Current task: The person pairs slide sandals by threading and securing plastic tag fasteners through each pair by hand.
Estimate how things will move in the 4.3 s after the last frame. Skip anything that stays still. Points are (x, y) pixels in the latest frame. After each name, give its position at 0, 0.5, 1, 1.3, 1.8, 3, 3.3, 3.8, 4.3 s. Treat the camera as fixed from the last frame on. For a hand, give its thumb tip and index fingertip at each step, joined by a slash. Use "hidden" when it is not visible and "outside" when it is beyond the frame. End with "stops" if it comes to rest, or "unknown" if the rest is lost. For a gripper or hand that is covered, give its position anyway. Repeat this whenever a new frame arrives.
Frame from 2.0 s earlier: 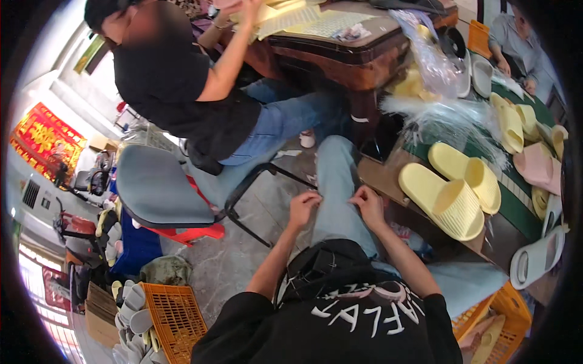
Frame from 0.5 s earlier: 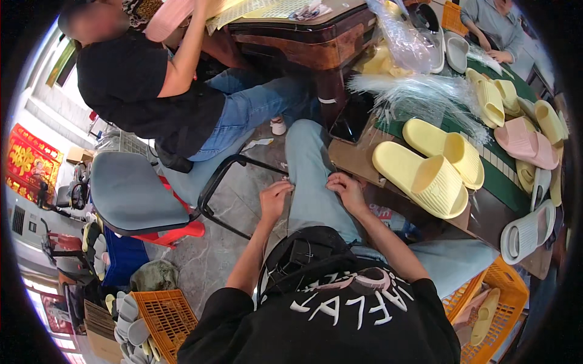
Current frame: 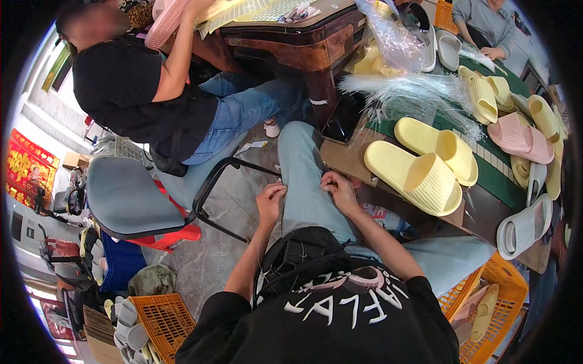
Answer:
right hand: (327, 187)/(324, 181) (327, 188)/(325, 180) (320, 184)/(330, 183) (319, 176)/(328, 170) (319, 182)/(323, 178) stops

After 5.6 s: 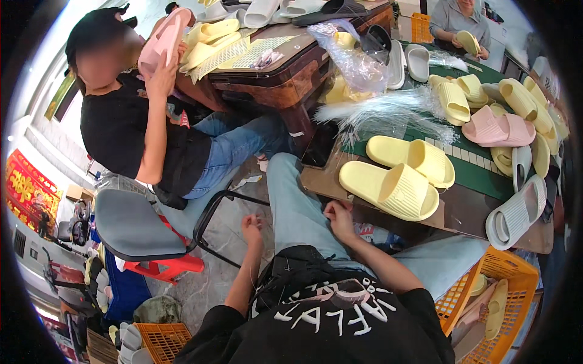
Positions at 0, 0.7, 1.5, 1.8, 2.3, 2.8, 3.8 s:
left hand: (255, 214)/(254, 214) (239, 171)/(239, 173) (287, 139)/(285, 141) (307, 153)/(304, 155) (310, 134)/(311, 137) (304, 119)/(302, 114) (386, 190)/(383, 190)
right hand: (328, 214)/(328, 210) (314, 208)/(320, 211) (396, 215)/(385, 227) (433, 219)/(422, 230) (470, 193)/(461, 200) (450, 200)/(449, 205) (432, 187)/(443, 172)

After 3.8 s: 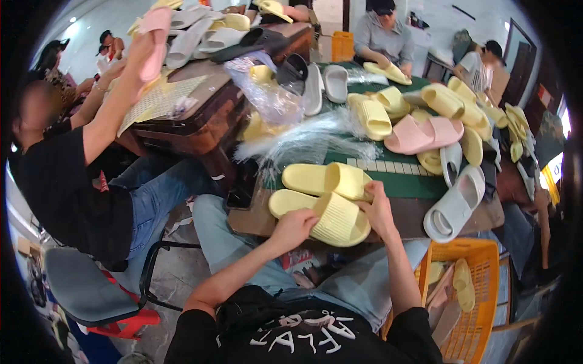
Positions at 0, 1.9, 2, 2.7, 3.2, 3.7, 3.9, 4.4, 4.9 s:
yellow slide sandal: (321, 217) (216, 53) stops
yellow slide sandal: (328, 180) (183, 73) stops
black slide sandal: hidden hidden hidden hidden (419, 322) (419, 322) (419, 322) (413, 323) (443, 315)
left hand: (313, 217)/(311, 218) (288, 243)/(289, 241) (287, 242)/(288, 241) (293, 255)/(292, 255) (291, 254)/(288, 259) (288, 256)/(284, 262) (286, 256)/(281, 262) (277, 260)/(273, 266) (286, 263)/(280, 267)
right hand: (360, 203)/(368, 188) (290, 244)/(288, 236) (296, 250)/(296, 241) (477, 219)/(479, 217) (433, 324)/(430, 330) (404, 359)/(403, 361) (406, 342)/(409, 342) (406, 340)/(409, 338) (452, 316)/(461, 307)

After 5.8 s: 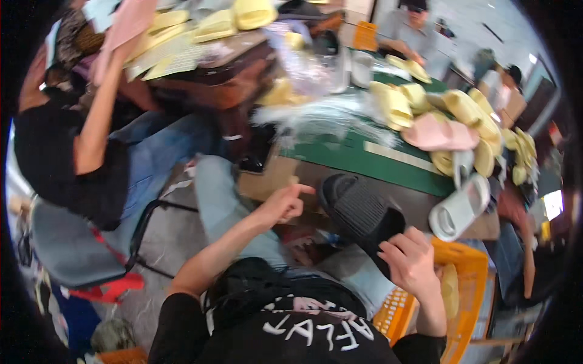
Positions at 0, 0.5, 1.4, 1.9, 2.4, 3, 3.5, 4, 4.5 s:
black slide sandal: (360, 217) (345, 221) (323, 188) (329, 190) (336, 176) (333, 187) stops
black slide sandal: (368, 226) (345, 226) (385, 182) (364, 174) (370, 158) (363, 168) stops
left hand: (299, 185)/(313, 194) (316, 203)/(312, 214) (315, 230)/(304, 241) (327, 237)/(323, 253) (266, 219)/(270, 227) (206, 213)/(207, 206) (213, 211)/(223, 211) (214, 213)/(223, 214) (218, 217)/(227, 218)
right hand: (387, 257)/(387, 249) (401, 245)/(400, 239) (394, 185)/(396, 183) (349, 204)/(353, 181) (371, 177)/(362, 168) (234, 217)/(251, 202) (255, 208)/(252, 213) (260, 210)/(258, 212) (266, 208)/(264, 210)

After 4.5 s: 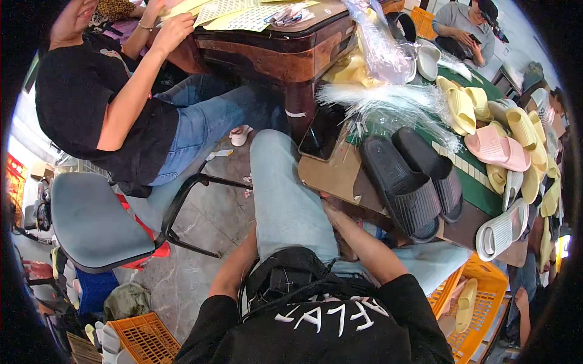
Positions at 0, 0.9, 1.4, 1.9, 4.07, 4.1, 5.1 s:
left hand: (262, 194)/(271, 196) (224, 189)/(231, 194) (337, 170)/(331, 173) (398, 187)/(396, 185) (410, 144)/(408, 145) (411, 147)/(410, 147) (400, 194)/(434, 172)
right hand: (314, 191)/(311, 191) (311, 215)/(312, 211) (395, 234)/(396, 231) (426, 227)/(431, 217) (459, 202)/(460, 200) stops

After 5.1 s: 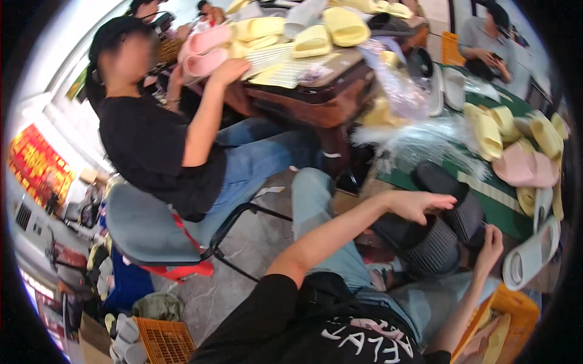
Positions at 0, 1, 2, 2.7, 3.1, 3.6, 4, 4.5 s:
black slide sandal: (451, 202) (434, 185) stops
left hand: (423, 224)/(456, 201) (484, 211)/(481, 205) (317, 164)/(317, 162) (309, 177)/(312, 177) (316, 183)/(309, 185) (480, 218)/(478, 216) (492, 219)/(488, 211) (490, 213)/(483, 209)
right hand: (490, 229)/(488, 228) (491, 214)/(490, 210) (487, 219)/(483, 218) (489, 224)/(486, 225) stops

